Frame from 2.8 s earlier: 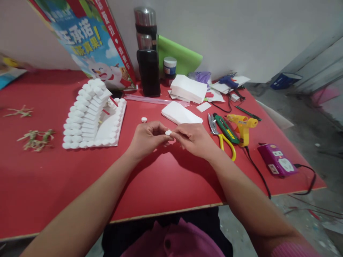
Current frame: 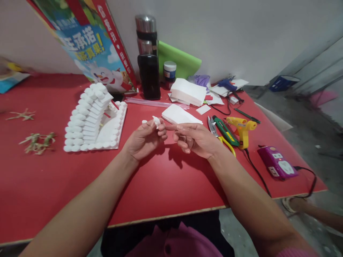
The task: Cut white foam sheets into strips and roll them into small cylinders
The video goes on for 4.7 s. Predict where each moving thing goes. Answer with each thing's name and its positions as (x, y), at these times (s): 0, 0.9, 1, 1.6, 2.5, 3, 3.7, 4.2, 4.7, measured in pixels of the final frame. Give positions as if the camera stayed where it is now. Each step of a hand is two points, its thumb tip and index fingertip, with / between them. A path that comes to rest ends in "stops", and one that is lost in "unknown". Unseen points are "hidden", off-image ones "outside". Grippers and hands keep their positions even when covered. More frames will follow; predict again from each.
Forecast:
small rolled white strip: (156, 122) (169, 130) stops
left hand: (162, 123)/(162, 123) (170, 128)/(172, 127) (170, 129)/(174, 128) (168, 130)/(173, 129) (168, 130)/(174, 131) (169, 132)/(175, 131) stops
right hand: (176, 127)/(168, 129) (173, 130)/(168, 135) (172, 132)/(168, 134) (172, 129)/(167, 132) (168, 133)/(173, 137) (172, 130)/(172, 132) stops

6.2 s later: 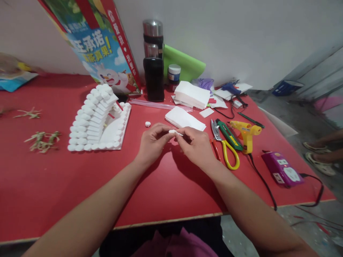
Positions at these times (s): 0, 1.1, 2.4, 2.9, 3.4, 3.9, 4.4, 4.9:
small rolled white strip: (173, 132) (175, 134) (175, 139) (176, 135) (176, 134) (177, 135) (177, 135) (176, 133)
left hand: (175, 133)/(175, 133) (177, 135)/(179, 133) (176, 141)/(178, 141) (176, 134)/(176, 138) (175, 135)/(175, 138) (177, 135)/(177, 139) (178, 135)/(178, 138) (178, 133)/(176, 134)
right hand: (176, 135)/(173, 137) (176, 135)/(176, 141) (181, 130)/(180, 134) (179, 132)/(182, 135) (179, 137)/(178, 130) (179, 138)/(177, 134) (179, 137)/(177, 135) (182, 130)/(182, 133)

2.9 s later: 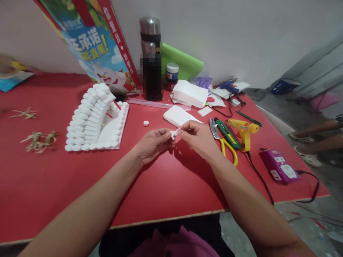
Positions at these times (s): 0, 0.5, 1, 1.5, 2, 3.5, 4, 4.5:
small rolled white strip: (174, 134) (174, 133) (175, 134) (175, 134) (174, 132) (172, 131) (172, 130) (168, 127)
left hand: (174, 133)/(174, 137) (173, 134)/(173, 137) (175, 134)/(175, 138) (176, 134)/(176, 137) (176, 132)/(175, 133) (177, 132)/(173, 132) (176, 130)/(173, 130) (168, 128)/(170, 130)

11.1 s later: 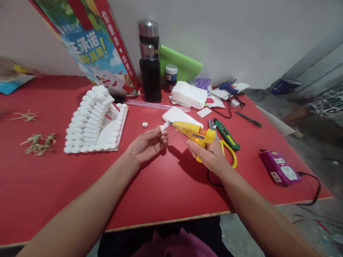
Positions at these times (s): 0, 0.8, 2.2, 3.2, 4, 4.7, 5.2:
small rolled white strip: (163, 128) (167, 129) (169, 133) (169, 132) (169, 132) (168, 134) (168, 135)
yellow hot glue gun: (197, 135) (256, 130) (241, 131) stops
left hand: (163, 129)/(162, 130) (167, 132)/(165, 134) (170, 133)/(169, 137) (171, 132)/(169, 133) (171, 131)/(168, 135) (174, 134)/(170, 136) (177, 140)/(168, 138)
right hand: (188, 141)/(195, 154) (241, 131)/(240, 137) unknown

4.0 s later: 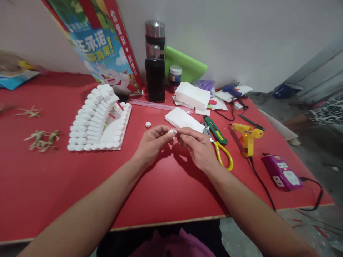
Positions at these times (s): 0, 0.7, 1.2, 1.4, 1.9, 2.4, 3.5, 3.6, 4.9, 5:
small rolled white strip: (173, 133) (173, 134) (173, 136) (172, 137) (171, 137) (171, 136) (171, 140) (171, 139) (176, 139) (176, 139)
left hand: (176, 132)/(172, 135) (178, 135)/(175, 137) (181, 141)/(172, 139) (182, 142)/(172, 139) (181, 142)/(170, 140) (180, 140)/(168, 139) (175, 141)/(167, 145) (174, 140)/(168, 143) (177, 135)/(174, 142) (177, 135)/(175, 143)
right hand: (181, 136)/(175, 131) (184, 139)/(173, 134) (184, 142)/(173, 137) (183, 143)/(172, 137) (182, 144)/(170, 137) (183, 143)/(171, 136) (176, 144)/(175, 145) (176, 144)/(174, 144) (175, 142)/(173, 138) (176, 142)/(174, 139)

